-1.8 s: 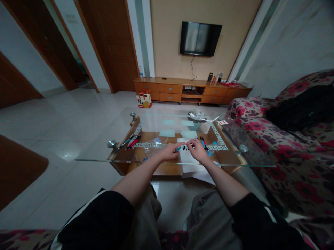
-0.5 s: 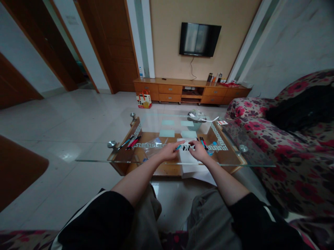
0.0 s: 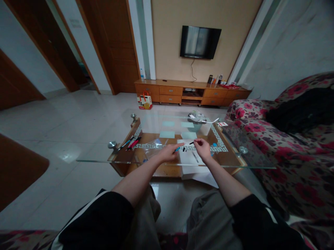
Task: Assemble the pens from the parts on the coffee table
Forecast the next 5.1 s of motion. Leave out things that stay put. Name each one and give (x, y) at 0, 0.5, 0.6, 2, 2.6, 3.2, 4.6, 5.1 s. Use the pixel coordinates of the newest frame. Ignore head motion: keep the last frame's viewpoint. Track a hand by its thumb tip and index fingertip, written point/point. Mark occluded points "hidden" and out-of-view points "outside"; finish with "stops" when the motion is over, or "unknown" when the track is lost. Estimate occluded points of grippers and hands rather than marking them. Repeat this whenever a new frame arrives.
black pen grip section: (192, 143) (190, 141) (190, 142) (181, 147) (181, 148) (182, 149) (182, 149) (179, 143)
left hand: (176, 153)/(184, 143) (177, 153)/(185, 144) (177, 153)/(185, 145) (175, 152)/(181, 149) (180, 151)/(180, 149) (180, 151)/(180, 150) (178, 151)/(180, 152) (177, 149)/(178, 147)
right hand: (194, 141)/(194, 141) (193, 140)/(194, 139) (194, 140)/(195, 138) (184, 146)/(185, 146) (183, 147)/(184, 151) (184, 146)/(185, 152) (183, 147)/(185, 151) (192, 144)/(192, 143)

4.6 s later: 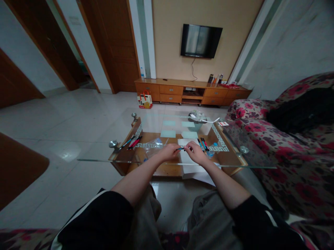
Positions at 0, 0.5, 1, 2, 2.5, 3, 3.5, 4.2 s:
right hand: (185, 147)/(187, 151) (193, 144)/(193, 143) (187, 149)/(186, 146) (190, 141)/(190, 143) (189, 142)/(189, 144) (187, 144)/(187, 145) (183, 148)/(183, 150) (185, 146)/(184, 150)

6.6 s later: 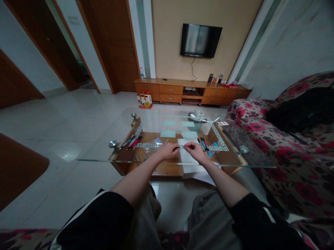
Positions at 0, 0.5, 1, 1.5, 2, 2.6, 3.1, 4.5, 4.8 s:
left hand: (179, 149)/(178, 150) (180, 150)/(178, 150) (180, 150)/(180, 150) (181, 151)/(181, 150) (179, 152)/(182, 151) (179, 151)/(181, 151) (179, 151)/(180, 152) (174, 146)/(174, 146) (173, 146)/(172, 148)
right hand: (185, 147)/(185, 147) (184, 148)/(184, 148) (183, 147)/(183, 148) (182, 149)/(182, 149) (184, 147)/(184, 153) (183, 148)/(184, 151) stops

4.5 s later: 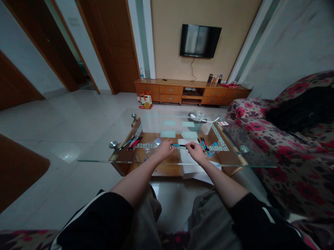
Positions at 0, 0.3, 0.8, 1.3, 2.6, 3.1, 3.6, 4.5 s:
light blue pen barrel: (176, 145) (176, 146) (176, 146) (184, 142) (202, 141) (202, 142) stops
blue pen with black grip: (126, 144) (126, 144) (126, 144) (126, 144) (126, 144) (129, 143) (131, 142) (162, 138)
left hand: (175, 146)/(174, 146) (173, 146)/(172, 148) (174, 148)/(173, 149) (181, 152)/(184, 150) (143, 144)/(143, 142) (132, 143)/(128, 142) (133, 143)/(130, 143) (160, 142)/(162, 142)
right hand: (187, 144)/(187, 148) (185, 145)/(185, 149) (185, 144)/(186, 148) (183, 146)/(183, 147) (202, 146)/(202, 147) (197, 144)/(198, 145) (190, 143)/(191, 145) (183, 146)/(182, 146)

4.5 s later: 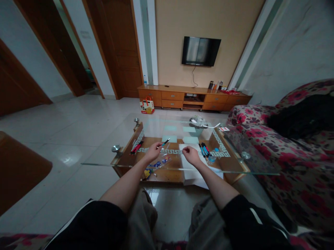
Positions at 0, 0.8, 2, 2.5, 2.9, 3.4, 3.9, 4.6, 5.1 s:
blue pen with black grip: (164, 143) (170, 149) (176, 152) stops
left hand: (162, 147)/(164, 146) (170, 151)/(173, 150) (177, 154)/(174, 153) stops

